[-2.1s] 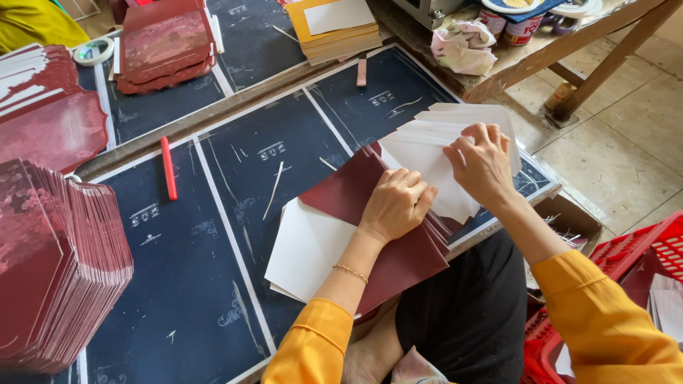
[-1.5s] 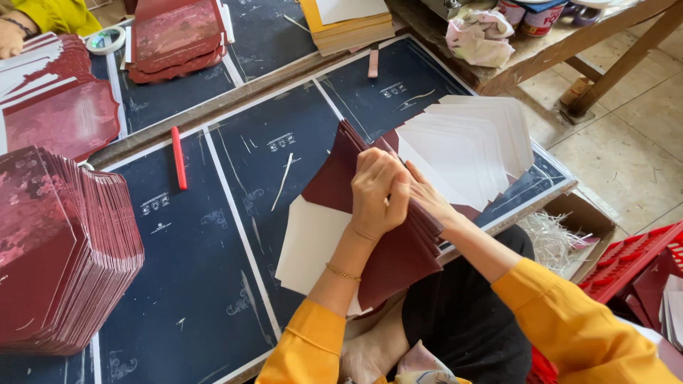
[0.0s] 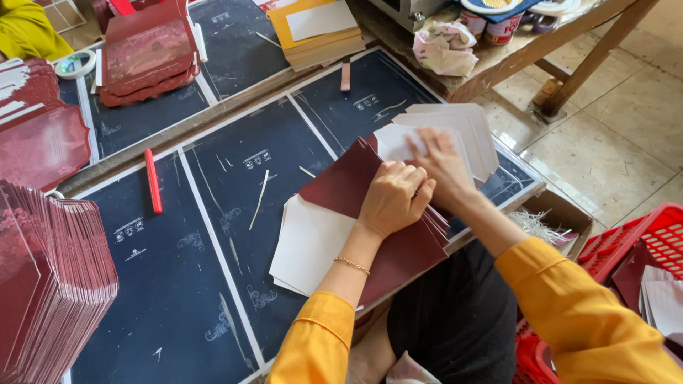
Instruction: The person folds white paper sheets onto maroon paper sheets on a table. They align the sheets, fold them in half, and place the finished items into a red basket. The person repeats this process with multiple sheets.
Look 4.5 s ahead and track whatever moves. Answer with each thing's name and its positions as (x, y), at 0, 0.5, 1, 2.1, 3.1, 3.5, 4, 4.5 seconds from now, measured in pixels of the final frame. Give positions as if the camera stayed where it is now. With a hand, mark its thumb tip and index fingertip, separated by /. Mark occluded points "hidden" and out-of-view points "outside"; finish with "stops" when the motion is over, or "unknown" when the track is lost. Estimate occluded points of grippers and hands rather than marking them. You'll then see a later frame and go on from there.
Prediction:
bunch of folded maroon envelopes: (368, 219) (361, 219) (365, 213) (338, 236) (325, 248) (321, 254) stops
left hand: (434, 188)/(420, 193) (417, 182)/(410, 194) (418, 174)/(413, 183) (380, 215)/(375, 225) (362, 253)/(319, 197) (356, 254)/(318, 198) (351, 251)/(316, 194) (356, 253)/(320, 194)
right hand: (413, 173)/(414, 167) (413, 138)/(406, 140) (401, 175)/(405, 148) (373, 191)/(359, 167) (349, 238)/(362, 208) (351, 224)/(341, 209) (357, 231)/(350, 211) (393, 246)/(372, 213)

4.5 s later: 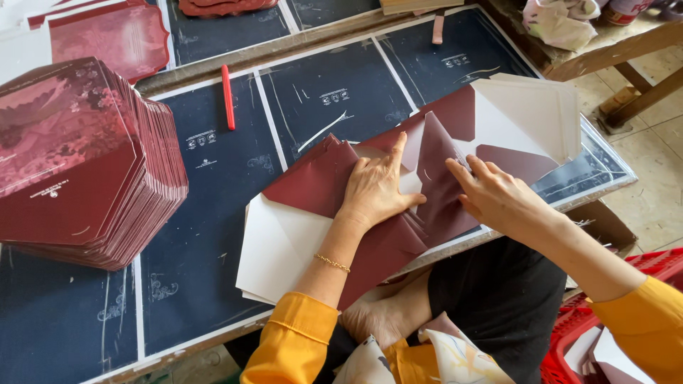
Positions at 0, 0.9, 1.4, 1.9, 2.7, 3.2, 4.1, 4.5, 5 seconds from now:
left hand: (426, 206)/(402, 140) (423, 205)/(409, 150) (396, 187)/(397, 157) (396, 189)/(409, 171) (428, 196)/(401, 167) (426, 182)/(393, 143) (424, 194)/(403, 160) (418, 176)/(412, 161) (445, 183)/(432, 185)
right hand: (466, 207)/(453, 169) (451, 150)/(423, 143) (442, 137)/(413, 132) (451, 150)/(419, 141) (437, 164)/(422, 166) (482, 131)/(481, 146) (436, 191)/(441, 153) (460, 241)/(458, 200) (513, 154)/(515, 162)

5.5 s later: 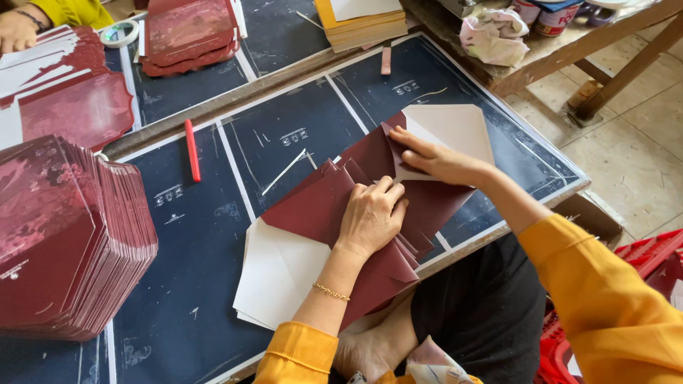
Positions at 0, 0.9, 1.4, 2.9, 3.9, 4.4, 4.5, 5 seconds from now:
bunch of folded maroon envelopes: (347, 224) (352, 230) (344, 232) (325, 204) (279, 231) (324, 202) (320, 206) (338, 215)
left hand: (410, 208)/(399, 207) (410, 197)/(400, 201) (398, 180)/(397, 191) (295, 267)/(193, 181) (418, 171)/(391, 177) (375, 218)/(347, 145) (307, 239)/(271, 166) (284, 224)/(270, 222)
right hand: (405, 162)/(391, 139) (442, 150)/(457, 155) (398, 204)/(384, 178) (375, 241)/(364, 210) (362, 229)/(364, 186) (368, 230)/(372, 222) (374, 240)/(371, 220) (415, 246)/(402, 221)

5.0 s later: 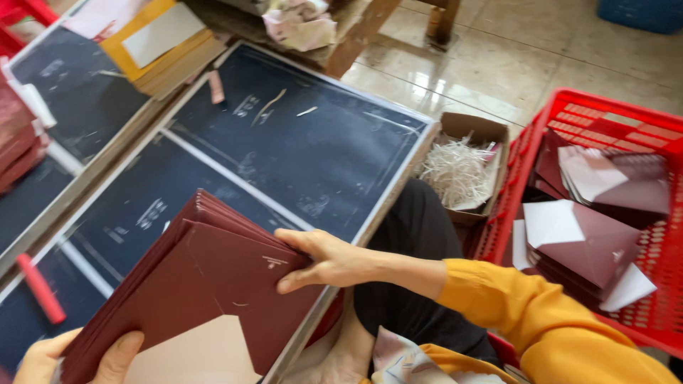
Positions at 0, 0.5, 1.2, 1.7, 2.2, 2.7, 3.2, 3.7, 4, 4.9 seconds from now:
bunch of folded maroon envelopes: (197, 299) (569, 110) (579, 259) hidden hidden hidden hidden hidden hidden hidden
left hand: (146, 338)/(136, 340) (276, 254)/(261, 234) (274, 255)/(266, 236) (278, 267)/(267, 245) (280, 261)/(269, 242) (225, 308)/(213, 297) outside outside outside outside
right hand: (278, 294)/(265, 268) (607, 145)/(617, 126) (550, 244)/(551, 249) (529, 212)/(527, 212) (330, 203)/(310, 187) (220, 229)/(196, 217) (195, 216)/(184, 189) (207, 211)/(179, 191) (136, 301)/(94, 283) (132, 331)/(92, 325)

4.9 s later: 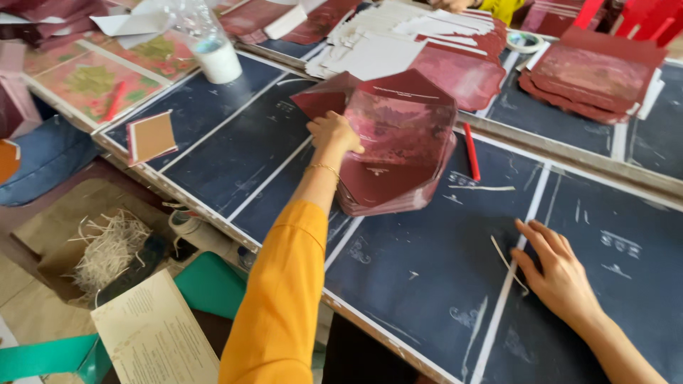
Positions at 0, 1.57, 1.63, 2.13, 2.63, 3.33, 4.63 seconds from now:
batch of unfolded maroon and white envelope blanks: (397, 133) outside outside outside outside outside (639, 257)
left hand: (366, 154)/(328, 124) outside outside (634, 358)/(617, 327) (669, 346)/outside (672, 279)/outside (628, 211)/(603, 189)
right hand: (518, 260)/(521, 228) outside outside outside unknown

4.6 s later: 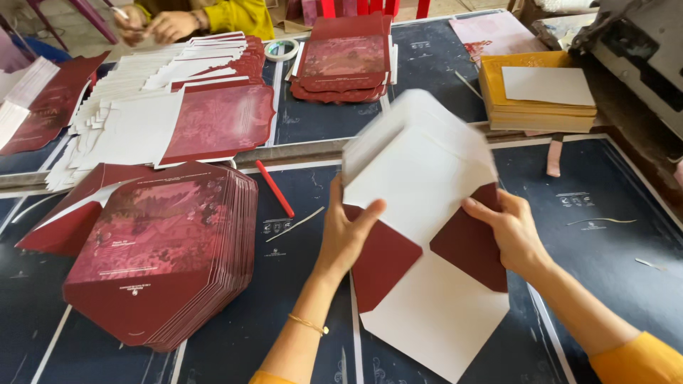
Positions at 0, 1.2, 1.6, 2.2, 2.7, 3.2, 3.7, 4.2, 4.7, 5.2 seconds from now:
batch of unfolded maroon and white envelope blanks: (427, 235) (430, 220) (422, 255) (432, 269) (432, 264) (432, 268) (433, 269) (432, 272) stops
left hand: (392, 209)/(370, 192) (376, 211)/(362, 192) (386, 222)/(346, 186) (464, 312)/(434, 248) (464, 324)/(436, 261) (465, 331)/(437, 264) (468, 334)/(438, 262) (469, 341)/(437, 269) (470, 348)/(437, 276) (471, 352)/(437, 279)
right hand: (458, 209)/(470, 216) (478, 191)/(468, 196) (455, 225)/(485, 180) (454, 255)/(476, 219) (464, 228)/(472, 218) (474, 225)/(477, 219) (474, 220)/(479, 220) (468, 227)/(472, 234) (475, 212)/(476, 207) (474, 205)/(476, 203)

